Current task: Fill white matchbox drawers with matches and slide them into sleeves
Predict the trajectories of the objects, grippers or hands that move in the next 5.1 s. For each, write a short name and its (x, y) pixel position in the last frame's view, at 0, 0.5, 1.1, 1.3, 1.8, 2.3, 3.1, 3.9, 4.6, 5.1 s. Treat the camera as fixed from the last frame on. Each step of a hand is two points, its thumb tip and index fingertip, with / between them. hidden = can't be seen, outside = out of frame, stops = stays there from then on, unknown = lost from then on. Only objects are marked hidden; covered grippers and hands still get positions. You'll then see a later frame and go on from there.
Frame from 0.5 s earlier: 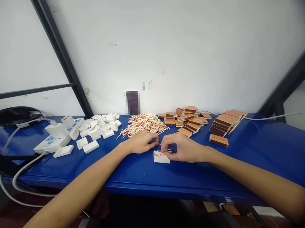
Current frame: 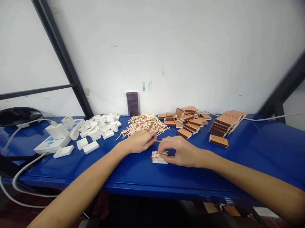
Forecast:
left hand: (155, 141)/(154, 142) (158, 153)/(155, 153) (154, 159)/(147, 153) (155, 160)/(148, 154) (160, 160)/(150, 155) (158, 157)/(151, 154) (160, 151)/(152, 153) (144, 131)/(146, 135) (140, 120)/(139, 121) (143, 126)/(138, 133)
right hand: (161, 155)/(160, 158) (167, 143)/(165, 147) (164, 155)/(160, 152) (165, 155)/(160, 153) (161, 154)/(156, 154) (165, 154)/(154, 152) (162, 149)/(155, 151) (166, 139)/(159, 135) (149, 134)/(152, 130) (156, 129)/(155, 128)

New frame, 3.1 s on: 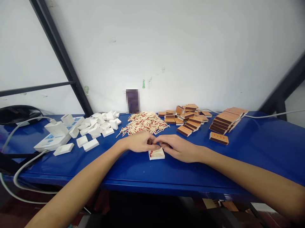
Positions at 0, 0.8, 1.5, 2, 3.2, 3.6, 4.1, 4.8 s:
bunch of red-tipped matches: hidden hidden hidden (151, 128) (159, 142) stops
left hand: (159, 148)/(152, 150) (144, 128)/(146, 132) (139, 118)/(139, 119) (143, 124)/(137, 131) (155, 142)/(154, 140) (159, 143)/(156, 141) (156, 140)/(153, 140) (149, 141)/(154, 143)
right hand: (162, 146)/(155, 148) (166, 136)/(159, 133) (149, 131)/(152, 128) (156, 126)/(155, 125) (164, 143)/(166, 140) (167, 143)/(168, 142) (169, 146)/(167, 147) (167, 149)/(172, 151)

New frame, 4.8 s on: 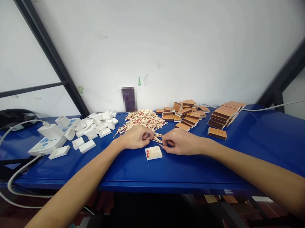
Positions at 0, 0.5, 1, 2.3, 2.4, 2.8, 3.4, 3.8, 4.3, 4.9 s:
left hand: (146, 140)/(152, 141) (149, 140)/(153, 141) (151, 143)/(154, 145) (153, 154)/(148, 153) (153, 150)/(147, 150) (142, 137)/(143, 137) (144, 140)/(145, 142) stops
right hand: (165, 147)/(170, 149) (164, 145)/(166, 143) (162, 144)/(164, 145) (161, 142)/(162, 144) (162, 141)/(164, 143) (165, 143)/(165, 144) (163, 145)/(165, 145) (160, 145)/(162, 146) (159, 145)/(160, 146) (159, 144)/(158, 142)

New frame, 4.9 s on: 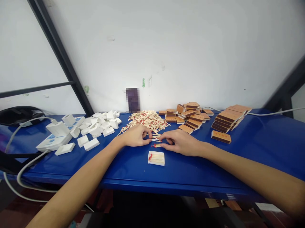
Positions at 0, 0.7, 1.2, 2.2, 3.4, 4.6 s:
left hand: (149, 141)/(150, 141) (151, 142)/(152, 143) (149, 143)/(153, 143) (152, 143)/(153, 143) (158, 145)/(153, 143) (150, 143)/(153, 144)
right hand: (161, 145)/(160, 143) (167, 139)/(167, 141) (164, 142)/(164, 144) (167, 139)/(169, 142) (165, 130)/(162, 132) (165, 139)/(165, 141)

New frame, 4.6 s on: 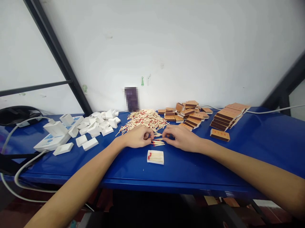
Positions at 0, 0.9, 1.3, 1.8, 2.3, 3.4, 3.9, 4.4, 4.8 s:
left hand: (149, 142)/(152, 142) (148, 140)/(158, 139) (149, 140)/(154, 140) (153, 141)/(152, 142) (155, 139)/(152, 141) (157, 142)/(149, 142) (156, 142)/(154, 139) (159, 145)/(154, 142) (156, 143)/(153, 142)
right hand: (164, 138)/(164, 140) (163, 138)/(162, 140) (163, 139)/(160, 141) (162, 139)/(160, 141) (161, 139)/(159, 141) (160, 141)/(159, 142) (160, 146)/(159, 143) (159, 143)/(160, 144) (159, 142)/(160, 142)

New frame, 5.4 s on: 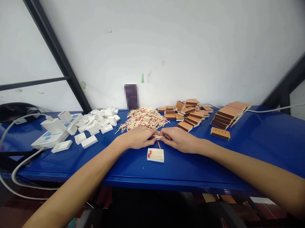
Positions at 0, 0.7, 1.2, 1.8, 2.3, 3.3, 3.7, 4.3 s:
right hand: (161, 139)/(166, 141) (162, 143)/(160, 146) (168, 147)/(169, 146) (171, 141)/(171, 142) (169, 140)/(169, 140) (160, 138)/(159, 136) (162, 141)/(157, 140) (161, 140)/(159, 142)

